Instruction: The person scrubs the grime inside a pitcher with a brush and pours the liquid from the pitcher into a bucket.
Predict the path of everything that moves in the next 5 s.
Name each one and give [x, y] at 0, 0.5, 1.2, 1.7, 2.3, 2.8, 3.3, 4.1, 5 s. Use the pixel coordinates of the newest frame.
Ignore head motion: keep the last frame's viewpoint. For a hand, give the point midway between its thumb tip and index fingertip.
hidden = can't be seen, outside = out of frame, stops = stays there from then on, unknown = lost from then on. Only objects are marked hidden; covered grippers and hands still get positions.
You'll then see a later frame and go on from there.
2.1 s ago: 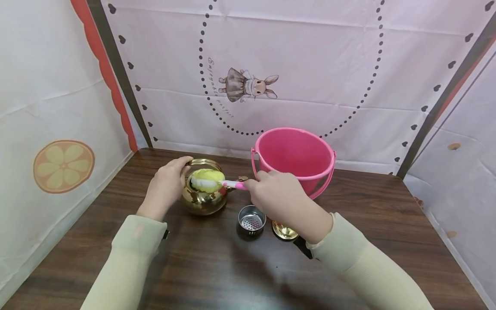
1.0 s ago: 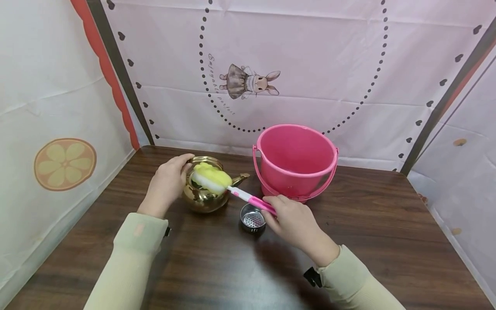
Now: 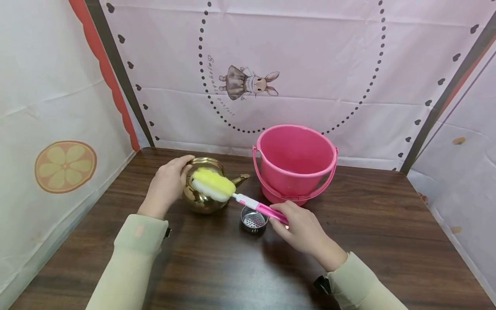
yellow sponge brush with pink handle: [239, 198] [245, 205] [260, 204] [277, 195] [294, 194] [309, 193] [328, 191] [348, 190] [365, 195]
right hand: [261, 214] [268, 221] [283, 224] [296, 223] [309, 226] [320, 227] [335, 225] [350, 228] [361, 231]

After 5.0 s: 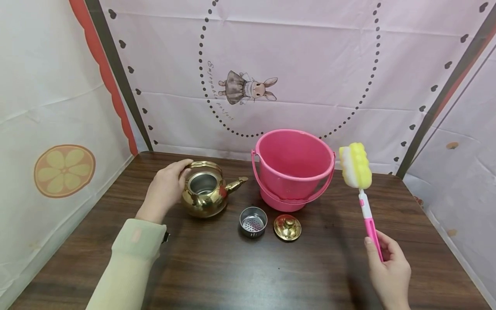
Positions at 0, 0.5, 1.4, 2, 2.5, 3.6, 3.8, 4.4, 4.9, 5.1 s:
yellow sponge brush with pink handle: [363, 197] [361, 203] [352, 217] [353, 220] [352, 223] [347, 227] [348, 227] [347, 219] stops
right hand: [359, 233] [358, 235] [353, 242] [352, 245] [350, 246] [346, 256] [346, 255] [334, 236] [328, 228] [327, 228]

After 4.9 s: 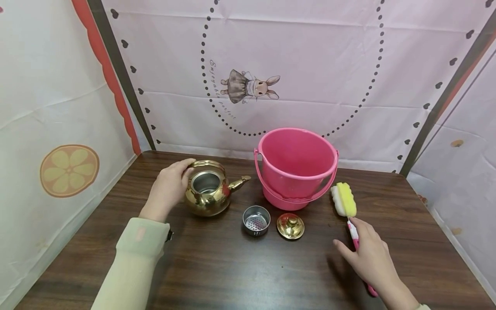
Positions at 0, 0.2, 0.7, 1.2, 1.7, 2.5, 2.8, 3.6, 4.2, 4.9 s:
right hand: [331, 227] [329, 226] [325, 225] [316, 221] [311, 218] [297, 212] [291, 211] [277, 207] [267, 204] [255, 200]

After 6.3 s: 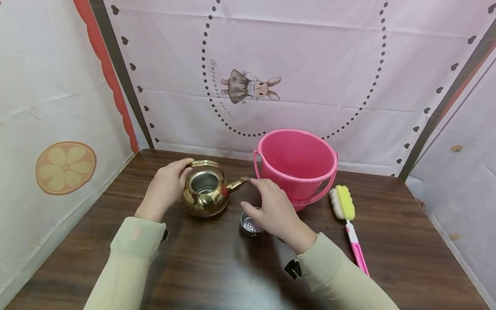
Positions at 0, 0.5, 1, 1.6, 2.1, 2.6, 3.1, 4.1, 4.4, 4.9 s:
right hand: [237, 191] [230, 188] [226, 185] [219, 182] [214, 176] [212, 171] [204, 168] [203, 165] stops

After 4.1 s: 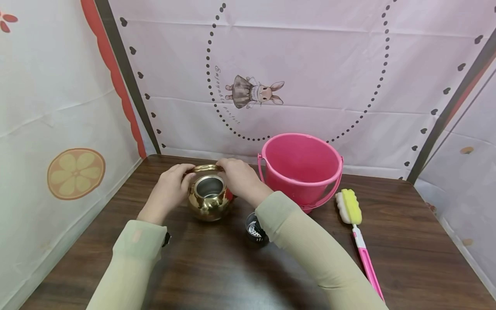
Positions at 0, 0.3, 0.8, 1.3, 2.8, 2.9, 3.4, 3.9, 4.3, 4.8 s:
gold metal teapot pitcher: [211, 197] [210, 200] [208, 196] [207, 191] [227, 161] [230, 159] [244, 151] [259, 141] [274, 137] [290, 136]
left hand: [186, 169] [186, 168] [184, 164] [180, 157] [202, 119] [205, 118] [221, 108] [240, 98] [254, 94] [271, 98]
right hand: [208, 169] [208, 169] [206, 165] [205, 159] [227, 124] [230, 122] [249, 112] [267, 102] [283, 99] [300, 101]

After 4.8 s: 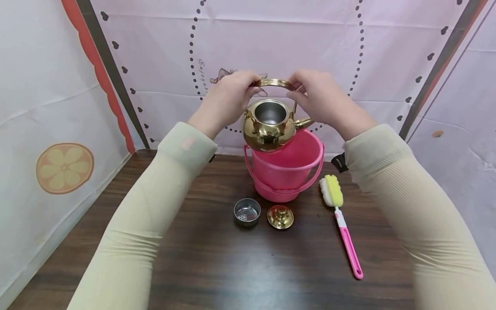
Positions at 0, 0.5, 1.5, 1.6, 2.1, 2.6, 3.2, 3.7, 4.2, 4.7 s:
gold metal teapot pitcher: [270, 125] [276, 126] [278, 127] [278, 128] [281, 123] [283, 122] [282, 122] [283, 119] [282, 118] [286, 114]
left hand: [250, 89] [256, 100] [257, 128] [257, 130] [258, 138] [257, 148] stops
right hand: [277, 92] [282, 103] [282, 130] [282, 132] [284, 140] [288, 146] [286, 152] stops

